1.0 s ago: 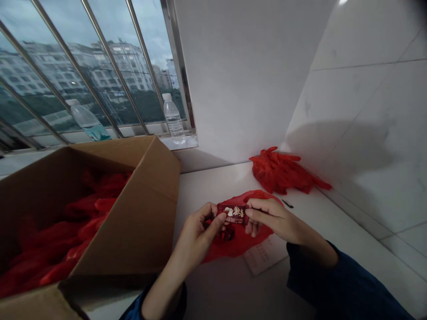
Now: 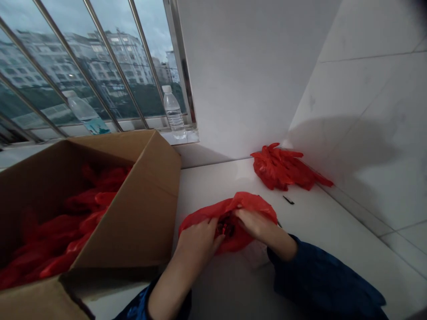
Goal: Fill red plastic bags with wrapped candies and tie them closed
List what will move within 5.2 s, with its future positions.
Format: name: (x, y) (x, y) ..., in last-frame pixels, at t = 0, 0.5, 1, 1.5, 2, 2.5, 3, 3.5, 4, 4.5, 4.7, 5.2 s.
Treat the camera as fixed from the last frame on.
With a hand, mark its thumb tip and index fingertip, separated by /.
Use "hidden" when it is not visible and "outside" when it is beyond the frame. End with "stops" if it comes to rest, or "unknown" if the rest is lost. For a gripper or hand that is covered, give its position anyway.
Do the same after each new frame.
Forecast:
red plastic bag of small candies: (230, 222) (232, 227) (234, 236) (234, 236) (234, 236) (234, 236) (234, 236) (234, 236) (234, 236) (230, 233) (231, 228) (233, 228)
shiny red and black candy: hidden hidden (241, 219) (225, 205) (230, 207) (239, 211) (238, 211) (234, 207) (234, 209) (235, 227) (244, 222) hidden
left hand: (221, 235)/(220, 223) (214, 232)/(215, 222) (232, 222)/(231, 225) (234, 216)/(234, 208) (231, 216)/(228, 209) (236, 221)/(231, 235) (235, 220)/(230, 233) (234, 219)/(225, 210) (232, 211)/(230, 196) (217, 211)/(220, 206) (213, 229)/(210, 227) (210, 236)/(210, 218)
right hand: (236, 222)/(227, 225) (235, 232)/(226, 219) (244, 227)/(232, 213) (241, 207)/(235, 197) (239, 214)/(236, 205) (246, 202)/(239, 199) (245, 203)/(239, 201) (242, 205)/(242, 204) (246, 198)/(244, 198) (238, 215)/(237, 221) (244, 213)/(242, 217) (220, 230)/(219, 221)

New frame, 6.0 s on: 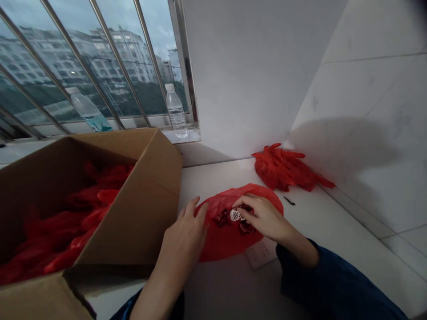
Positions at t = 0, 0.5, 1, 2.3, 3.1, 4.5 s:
red plastic bag of small candies: (232, 225) (231, 232) (234, 227) (232, 234) (231, 232) (235, 228)
pink candy with white label: (237, 214) (234, 216) hidden (239, 214) (229, 207) hidden
left hand: (202, 221)/(209, 205) (214, 213)/(215, 216) (214, 217)/(215, 208) (224, 219)/(226, 215) (217, 210)/(218, 200) (199, 256)/(206, 253)

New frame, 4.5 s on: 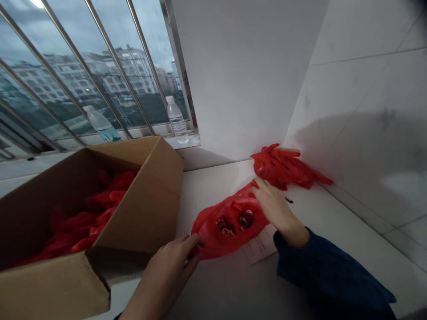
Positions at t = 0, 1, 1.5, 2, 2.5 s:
red plastic bag of small candies: (230, 224) (251, 230) (249, 227) (244, 229) (242, 233)
left hand: (196, 248)/(202, 246) (246, 198)/(254, 180) (239, 200)/(238, 185) (232, 194)/(235, 190) (212, 202)/(209, 194)
right hand: (259, 193)/(252, 194) (238, 205)/(231, 185) (246, 199)/(241, 205) (251, 208)/(250, 211) (295, 241)/(290, 237)

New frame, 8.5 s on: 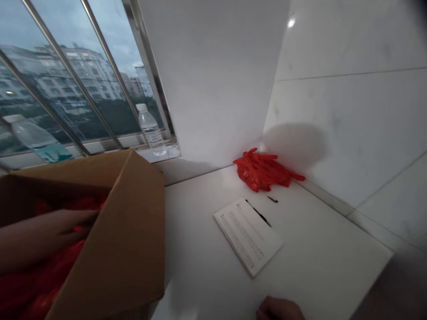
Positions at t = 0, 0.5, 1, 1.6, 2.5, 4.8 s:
red plastic bag with snack packets: (252, 175) (251, 171) (238, 195) (228, 249) (228, 254) (250, 263)

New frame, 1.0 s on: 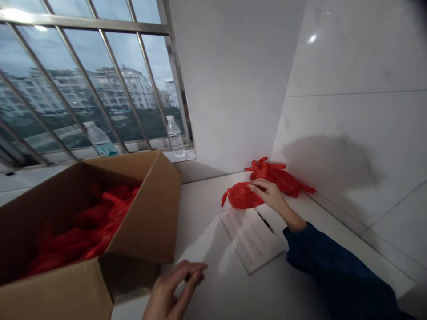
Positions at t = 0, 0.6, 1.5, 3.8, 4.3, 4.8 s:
red plastic bag with snack packets: (243, 196) (229, 241) (228, 244) (240, 240) (231, 229) (227, 233)
red packet with bride and groom picture: hidden hidden hidden hidden (237, 218) (229, 223)
left hand: (200, 278)/(208, 274) (226, 234)/(231, 233) (223, 236)/(225, 231) (208, 261)/(217, 265) (211, 247)/(213, 252) (211, 221)/(215, 210)
right hand: (251, 186)/(248, 188) (237, 233)/(239, 228) (237, 231)/(238, 231) unknown

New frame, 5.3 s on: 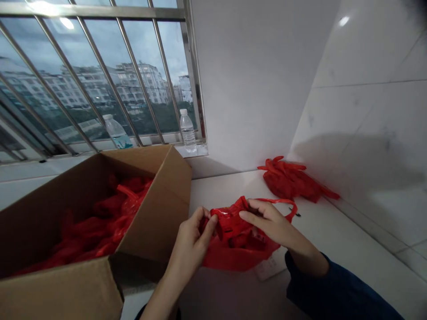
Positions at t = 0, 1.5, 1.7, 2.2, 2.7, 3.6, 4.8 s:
red packet with bride and groom picture: (230, 219) (237, 211) (243, 213) (240, 219) (233, 214) (237, 217) (234, 223)
left hand: (217, 217)/(212, 228) (222, 216)/(223, 212) (229, 225)/(224, 239) (232, 227)/(230, 226) (229, 222)/(228, 227) (234, 225)/(233, 234) (219, 213)/(215, 221)
right hand: (240, 213)/(239, 218) (247, 214)/(240, 188) (251, 205)/(246, 190) (245, 213)/(240, 202) (242, 214)/(248, 217) (246, 206)/(257, 220) (238, 229)/(241, 222)

